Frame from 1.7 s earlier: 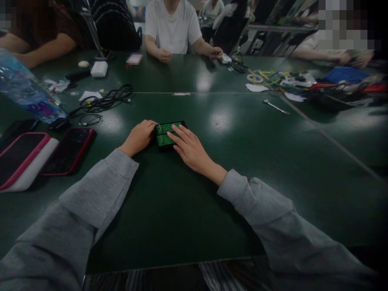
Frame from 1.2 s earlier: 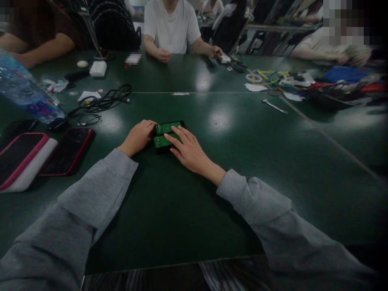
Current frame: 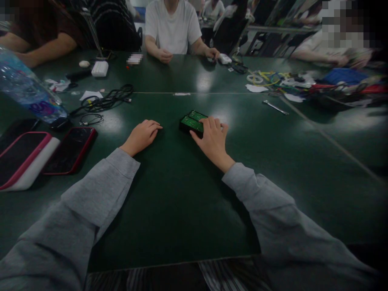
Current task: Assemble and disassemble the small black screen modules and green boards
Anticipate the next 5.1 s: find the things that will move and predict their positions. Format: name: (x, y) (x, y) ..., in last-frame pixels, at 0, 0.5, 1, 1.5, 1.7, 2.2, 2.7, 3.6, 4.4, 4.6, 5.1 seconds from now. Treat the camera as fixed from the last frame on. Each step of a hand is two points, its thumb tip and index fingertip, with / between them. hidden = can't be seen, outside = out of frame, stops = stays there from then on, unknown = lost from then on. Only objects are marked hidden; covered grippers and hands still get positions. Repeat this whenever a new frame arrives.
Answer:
green circuit board with small screen: (199, 117) (202, 116) (202, 117) (200, 118) (197, 121) (189, 126) (184, 129) (184, 129) (182, 132) stops
green circuit board with small screen: (193, 124) (196, 122) (196, 123) (193, 125) (190, 128) (180, 132) (175, 136) (175, 137) (169, 132) stops
black plastic module casing: (199, 115) (202, 114) (202, 114) (200, 116) (197, 118) (190, 123) (185, 126) (185, 127) (182, 144) stops
black plastic module casing: (189, 129) (191, 127) (191, 128) (188, 130) (185, 132) (176, 138) (172, 142) (172, 142) (169, 146) stops
left hand: (157, 131)/(163, 129) (157, 131)/(163, 129) (157, 131)/(163, 129) (157, 131)/(163, 129) (157, 131)/(163, 127) (157, 131)/(164, 120) (159, 130)/(163, 122) (165, 135)/(165, 127) (160, 129)/(162, 120) stops
right hand: (193, 130)/(200, 122) (196, 130)/(206, 116) (196, 131)/(205, 118) (192, 134)/(202, 121) (188, 138)/(198, 123) (177, 145)/(189, 129) (172, 151)/(184, 133) (171, 151)/(184, 132) (190, 136)/(186, 134) (186, 137)/(186, 133) (178, 150)/(180, 130)

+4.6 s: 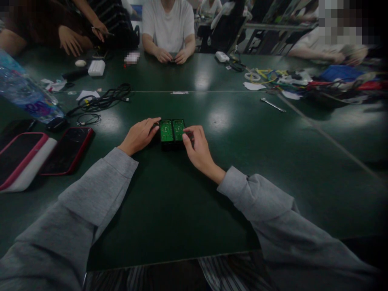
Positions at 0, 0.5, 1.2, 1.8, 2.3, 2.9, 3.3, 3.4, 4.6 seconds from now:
left hand: (158, 128)/(160, 119) (158, 128)/(160, 119) (158, 128)/(160, 120) (158, 128)/(160, 120) (159, 128)/(160, 120) (158, 127)/(160, 118) (163, 133)/(167, 124) stops
right hand: (184, 136)/(184, 131) (176, 149)/(177, 129) (174, 148)/(177, 128) (174, 148)/(178, 126) (173, 149)/(176, 128) (172, 150)/(176, 127) (172, 148)/(173, 130) (172, 148)/(173, 130) (178, 145)/(175, 127)

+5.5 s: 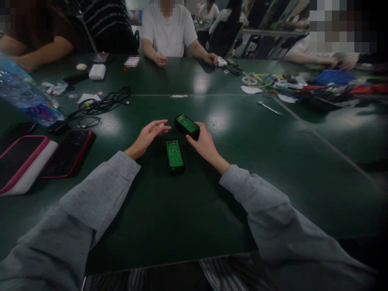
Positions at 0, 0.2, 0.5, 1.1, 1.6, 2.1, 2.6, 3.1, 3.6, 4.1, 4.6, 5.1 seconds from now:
green circuit board with small screen: (187, 124) (179, 119) hidden hidden hidden (163, 123) (162, 124) (162, 123) (166, 122) (192, 112) stops
black plastic module casing: (187, 128) (180, 122) (167, 123) (163, 124) (168, 124) (196, 103) (212, 113) stops
left hand: (163, 124)/(167, 121) (154, 114)/(166, 119) (152, 111)/(174, 120) (150, 110)/(170, 115) (157, 110)/(176, 116) (148, 111)/(168, 115) (149, 112)/(168, 114) (150, 111)/(170, 114) (156, 110)/(179, 118) (157, 112)/(169, 115) stops
right hand: (188, 136)/(192, 123) (183, 131)/(185, 117) (176, 133)/(165, 123) (174, 125)/(172, 115) (167, 132)/(171, 115) (196, 114)/(202, 98) (211, 119)/(218, 109) (172, 124)/(172, 117) (167, 131)/(171, 118) (191, 119)/(196, 111) (192, 118)/(197, 113) (180, 157)/(182, 146)

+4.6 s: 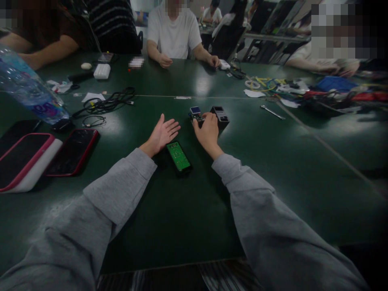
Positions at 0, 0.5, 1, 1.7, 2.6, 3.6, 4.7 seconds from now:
green circuit board with small screen: (179, 156) (179, 156) (176, 144) (176, 125) (179, 123) hidden (166, 129)
black plastic module casing: (182, 168) (182, 168) (176, 150) (177, 130) (185, 122) (167, 129) (176, 118)
left hand: (163, 113)/(174, 116) (163, 113)/(175, 117) (162, 113)/(169, 115) (171, 120)/(169, 118) (167, 116)/(172, 118) (155, 113)/(176, 119) (156, 114)/(175, 118)
right hand: (196, 120)/(202, 116) (186, 159)/(188, 148) (181, 156)/(179, 144) (177, 135)/(181, 122) (185, 133)/(189, 120) (165, 144)/(162, 129) (179, 131)/(174, 118)

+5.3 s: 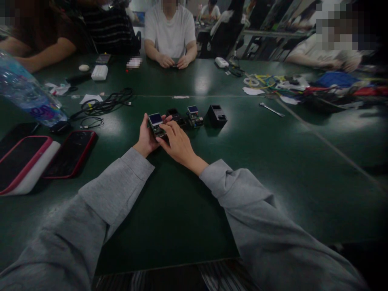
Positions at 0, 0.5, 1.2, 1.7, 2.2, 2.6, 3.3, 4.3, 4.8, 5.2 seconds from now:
left hand: (148, 111)/(167, 116) (142, 106)/(160, 115) (146, 109)/(149, 114) (150, 112)/(154, 113) (149, 113)/(150, 109) (165, 133)/(161, 122) (161, 137)/(161, 126) (160, 136)/(163, 125) (162, 138)/(166, 127) (161, 138)/(166, 127)
right hand: (157, 138)/(159, 127) (153, 140)/(151, 129) (151, 138)/(153, 128) (154, 138)/(154, 127) (161, 130)/(161, 122) (179, 131)/(177, 124) (198, 131)/(197, 117) (196, 132)/(197, 122) (179, 144)/(176, 130) (179, 145)/(176, 131)

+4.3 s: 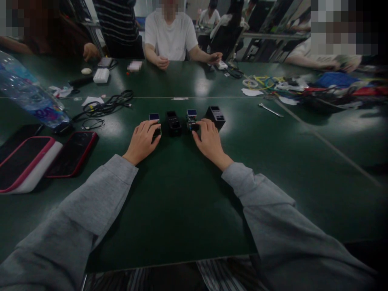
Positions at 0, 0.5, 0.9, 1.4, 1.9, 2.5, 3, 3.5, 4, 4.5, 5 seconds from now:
left hand: (159, 137)/(162, 126) (161, 138)/(166, 127) (161, 138)/(165, 128) (159, 137)/(164, 128) (159, 137)/(163, 127) (159, 138)/(164, 127) (160, 138)/(163, 127) (160, 138)/(164, 127) (160, 138)/(164, 128) (160, 138)/(164, 127) (155, 131)/(158, 123)
right hand: (194, 132)/(196, 123) (178, 144)/(175, 131) (178, 145)/(175, 131) (178, 146)/(175, 132) (178, 145)/(175, 132) (178, 146)/(175, 132) (186, 135)/(188, 122) (186, 136)/(188, 122) (181, 142)/(178, 128) (181, 142)/(178, 128) (209, 123)/(211, 108)

